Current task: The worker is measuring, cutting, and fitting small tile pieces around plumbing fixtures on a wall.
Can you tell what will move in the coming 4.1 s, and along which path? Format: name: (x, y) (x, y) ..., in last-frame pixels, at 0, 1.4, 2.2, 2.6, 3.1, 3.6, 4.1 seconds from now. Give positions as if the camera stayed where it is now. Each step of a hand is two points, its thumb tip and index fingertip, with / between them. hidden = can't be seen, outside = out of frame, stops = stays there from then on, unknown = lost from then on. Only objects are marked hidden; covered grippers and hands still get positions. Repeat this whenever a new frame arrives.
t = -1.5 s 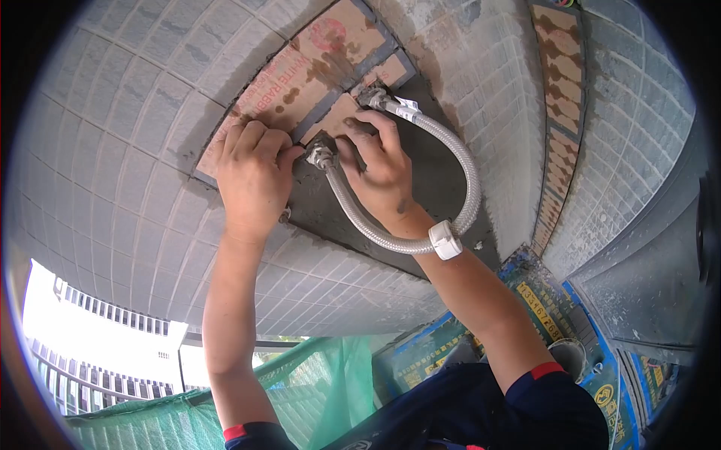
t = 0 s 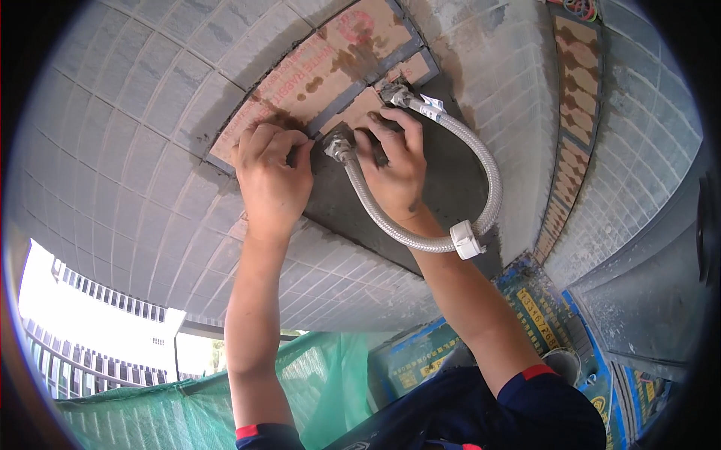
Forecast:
left hand: (305, 147)/(303, 140) (302, 308)/(301, 308) (322, 325)/(321, 324) (323, 331)/(322, 329) (363, 328)/(365, 323) (416, 344)/(425, 336) (410, 368)/(422, 358)
right hand: (362, 137)/(371, 115) (382, 169)/(372, 127) (385, 166)/(373, 121) (392, 166)/(379, 118) (451, 207)/(450, 184) (528, 426)/(532, 424) (508, 409)/(507, 404)

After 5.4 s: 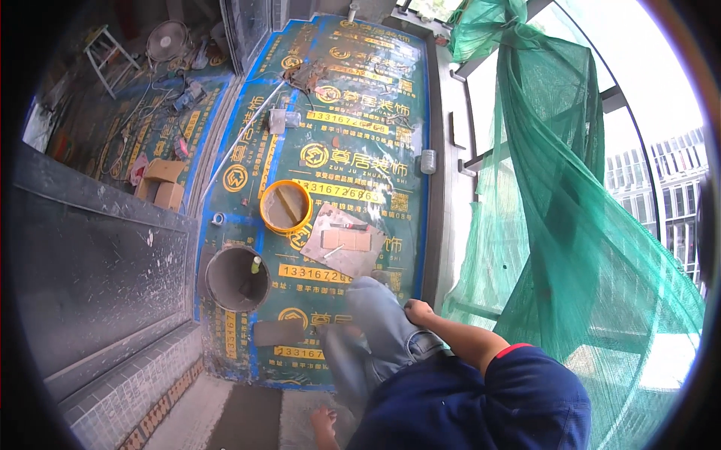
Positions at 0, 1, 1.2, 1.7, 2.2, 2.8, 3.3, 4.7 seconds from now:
small tile piece with red print: hidden hidden hidden hidden hidden (324, 89) (332, 138) outside
left hand: (323, 404)/(325, 408) (389, 243)/(387, 246) (380, 279)/(380, 283) (375, 302)/(377, 305) (380, 293)/(383, 297) (347, 208)/(348, 214) (420, 238)/(418, 246) outside
right hand: (406, 308)/(406, 308) (460, 218)/(457, 221) (457, 216)/(454, 220) (441, 191)/(441, 195) (381, 141)/(388, 139) (326, 96)/(328, 89) (344, 150)/(347, 148) outside

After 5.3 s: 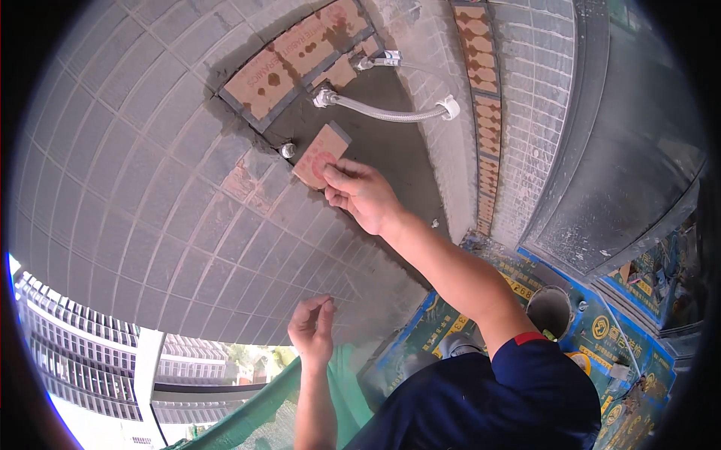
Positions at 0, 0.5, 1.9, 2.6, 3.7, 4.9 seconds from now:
small tile piece with red print: (321, 155) (289, 130) (286, 123) (286, 123) (286, 125) hidden
left hand: (327, 305)/(326, 300) (247, 198)/(246, 186) (269, 136)/(258, 137) (266, 136)/(256, 137) (258, 137)/(256, 136) (496, 411)/(497, 405)
right hand: (328, 174)/(324, 175) (299, 142)/(301, 151) (297, 128)/(294, 136) (298, 138)/(306, 141) (292, 140)/(294, 147) (490, 417)/(491, 412)

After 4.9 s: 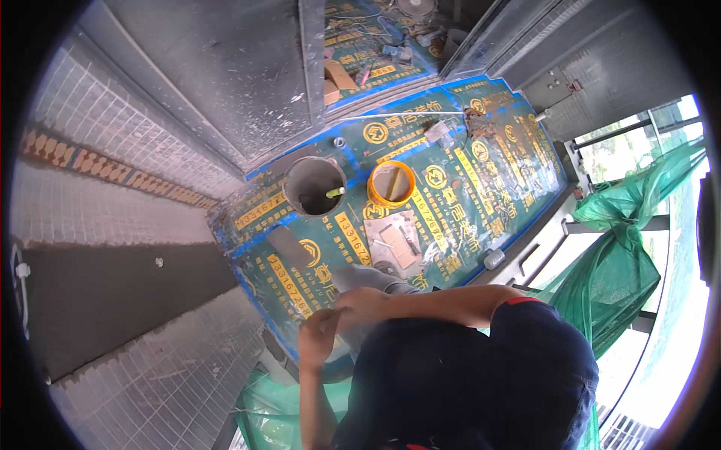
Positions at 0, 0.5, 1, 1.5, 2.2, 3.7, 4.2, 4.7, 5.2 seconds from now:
small tile piece with red print: hidden hidden (484, 189) (434, 178) (427, 187) (437, 188) stops
handheld electric tile cutter: (439, 134) (439, 134) (439, 134) (439, 134) (440, 150) (442, 172) stops
left hand: (330, 315)/(326, 309) (438, 227)/(434, 230) (478, 187)/(477, 192) (433, 175)/(431, 179) (424, 188)/(424, 188) (433, 188)/(432, 190) stops
right hand: (340, 318)/(339, 312) (448, 222)/(443, 221) (486, 182)/(483, 184) (465, 117)/(469, 122) (449, 138)/(446, 142) (454, 171)/(450, 168) (454, 171)/(450, 169) (453, 171)/(450, 169) (453, 171)/(442, 168)

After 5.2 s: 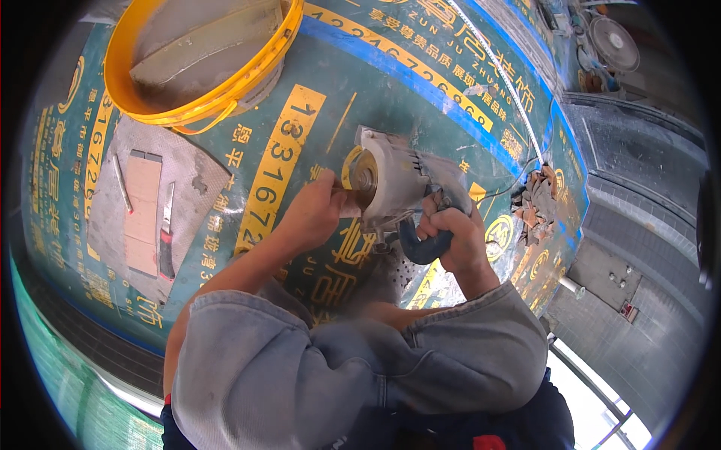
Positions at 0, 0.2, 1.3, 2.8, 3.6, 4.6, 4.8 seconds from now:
small tile piece with red print: (349, 204) (334, 191) (347, 197) (352, 193) (326, 204) hidden hidden
handheld electric tile cutter: (407, 187) (418, 181) (413, 182) (408, 183) (471, 171) hidden hidden
left hand: (339, 192)/(336, 189) (325, 186)/(318, 186) (341, 204)/(336, 202) (347, 206)/(339, 208) (318, 215)/(322, 194) unknown
right hand: (440, 219)/(425, 176) (456, 215)/(454, 197) (448, 205)/(446, 190) (440, 205)/(437, 184) (515, 169)/(506, 167) unknown

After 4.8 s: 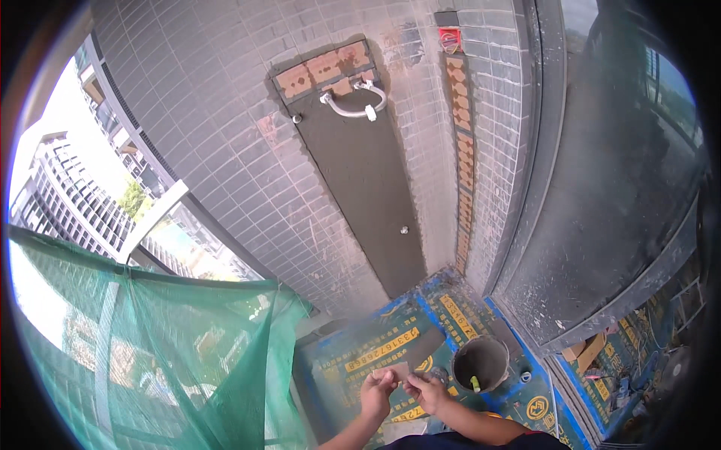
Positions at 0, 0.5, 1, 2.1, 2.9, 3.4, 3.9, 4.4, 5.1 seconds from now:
small tile piece with red print: (393, 372) (339, 227) (321, 147) (288, 146) (287, 147) (304, 147) (290, 153) (298, 147) (265, 144)
left hand: (390, 374)/(389, 373) (316, 206)/(313, 201) (276, 135)/(279, 124) (310, 137)/(304, 114) (306, 138)/(301, 114) (294, 143)/(289, 122) (292, 144)/(285, 123) (293, 143)/(287, 121) (340, 421)/(340, 427)
right hand: (411, 377)/(408, 377) (346, 191)/(340, 198) (318, 117)/(316, 121) (317, 126)/(314, 111) (313, 134)/(307, 113) (317, 133)/(305, 110) (317, 134)/(305, 114) (319, 132)/(313, 110) (542, 399)/(536, 402)

